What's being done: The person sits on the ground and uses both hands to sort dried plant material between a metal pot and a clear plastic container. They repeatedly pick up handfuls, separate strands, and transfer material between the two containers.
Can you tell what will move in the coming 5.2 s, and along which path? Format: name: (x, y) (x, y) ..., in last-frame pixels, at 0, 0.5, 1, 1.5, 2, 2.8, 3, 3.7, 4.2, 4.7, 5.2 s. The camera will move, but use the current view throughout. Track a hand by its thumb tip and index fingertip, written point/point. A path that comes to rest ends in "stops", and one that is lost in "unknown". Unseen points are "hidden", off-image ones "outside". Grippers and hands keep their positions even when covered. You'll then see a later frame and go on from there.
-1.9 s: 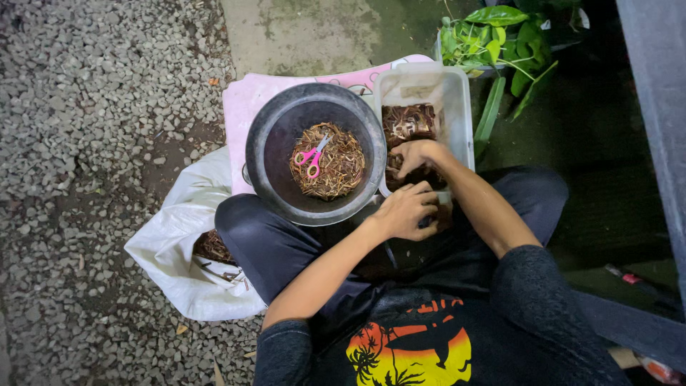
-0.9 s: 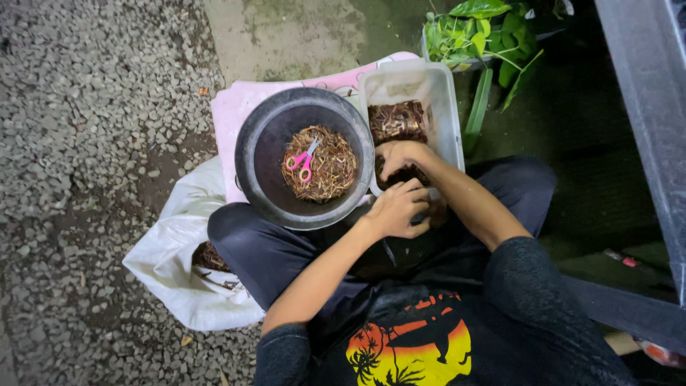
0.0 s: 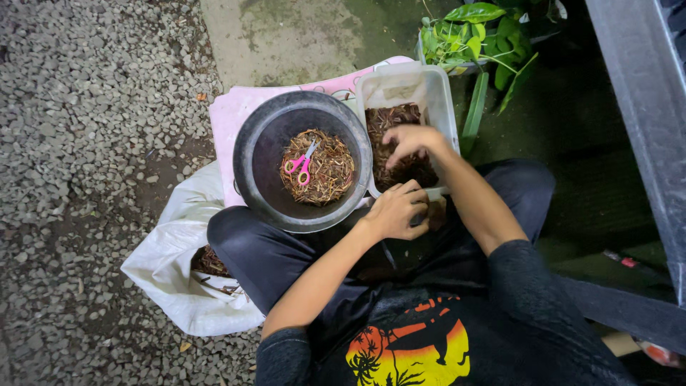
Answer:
right hand: (392, 167)/(388, 143) (393, 169)/(386, 162) (393, 179)/(387, 157) (393, 151)/(390, 144) (389, 175)/(384, 153) (390, 181)/(375, 156) (390, 180)/(384, 173) (404, 132)/(398, 123) (388, 184)/(387, 170) (391, 139)/(387, 131) (388, 183)/(386, 174)

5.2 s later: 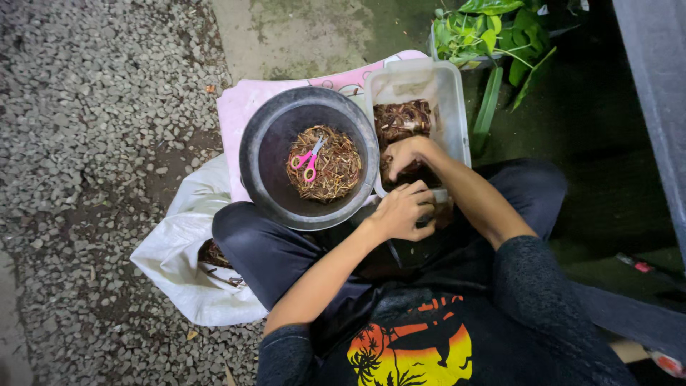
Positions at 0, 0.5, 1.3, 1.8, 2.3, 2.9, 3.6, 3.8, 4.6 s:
right hand: (395, 179)/(393, 170) (411, 139)/(403, 122) (394, 178)/(382, 155) (395, 151)/(396, 147) (392, 145)/(415, 135) (387, 159)/(408, 151) (391, 167)/(405, 162) (396, 170)/(398, 169) (392, 172)/(383, 133)

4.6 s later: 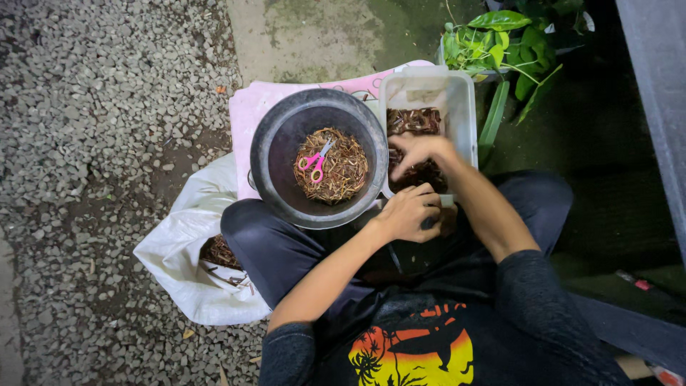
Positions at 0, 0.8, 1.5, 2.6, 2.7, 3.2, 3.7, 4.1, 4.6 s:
right hand: (396, 178)/(388, 140) (412, 172)/(406, 156) (422, 117)/(413, 119) (422, 121)/(412, 118) (431, 118)/(416, 106) (405, 145)/(410, 131) (394, 185)/(404, 164) (405, 189)/(402, 180) (423, 133)/(420, 113)

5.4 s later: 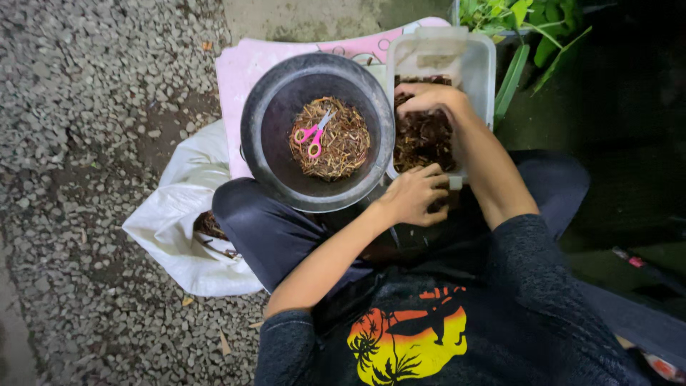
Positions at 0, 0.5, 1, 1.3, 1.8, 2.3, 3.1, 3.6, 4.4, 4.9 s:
right hand: (403, 119)/(395, 99) (415, 157)/(408, 149) (439, 90)/(430, 69) (410, 102)/(414, 86) (395, 138)/(400, 127) (407, 153)/(403, 130) (414, 100)/(416, 87) (397, 149)/(413, 137) (402, 162)/(410, 137) (416, 122)/(424, 102)

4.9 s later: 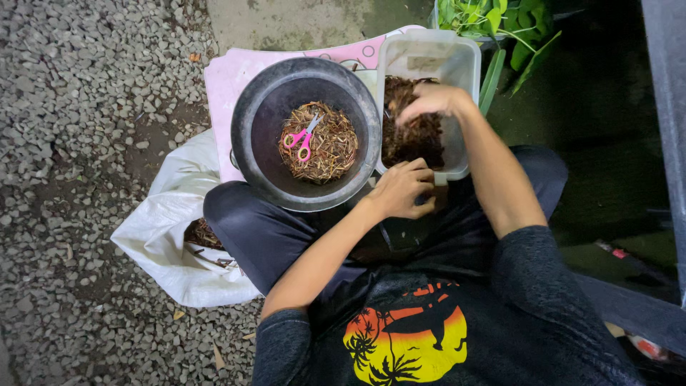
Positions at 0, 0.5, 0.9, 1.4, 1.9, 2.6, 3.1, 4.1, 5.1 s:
right hand: (402, 122)/(410, 104) (414, 81)/(412, 75) (388, 131)/(379, 94) (398, 155)/(399, 138) (424, 94)/(415, 82) (399, 158)/(400, 138) (404, 106)/(403, 92) (405, 149)/(401, 126) (403, 98)/(412, 91)

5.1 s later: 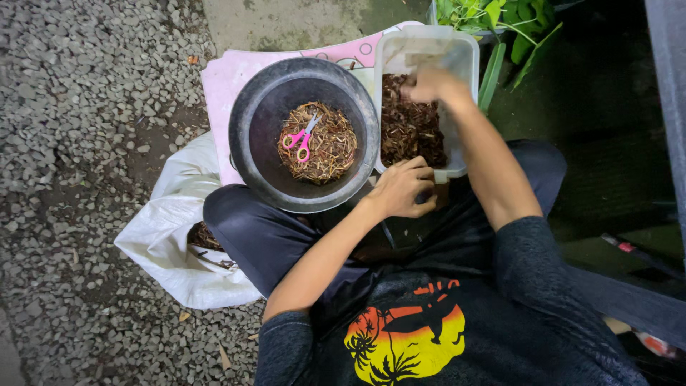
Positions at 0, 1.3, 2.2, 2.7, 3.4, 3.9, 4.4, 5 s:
right hand: (401, 93)/(411, 86) (412, 72)/(414, 70) (382, 114)/(378, 107) (403, 153)/(394, 132) (406, 74)/(403, 67) (392, 157)/(384, 129) (406, 110)/(400, 93) (390, 107)/(387, 79)

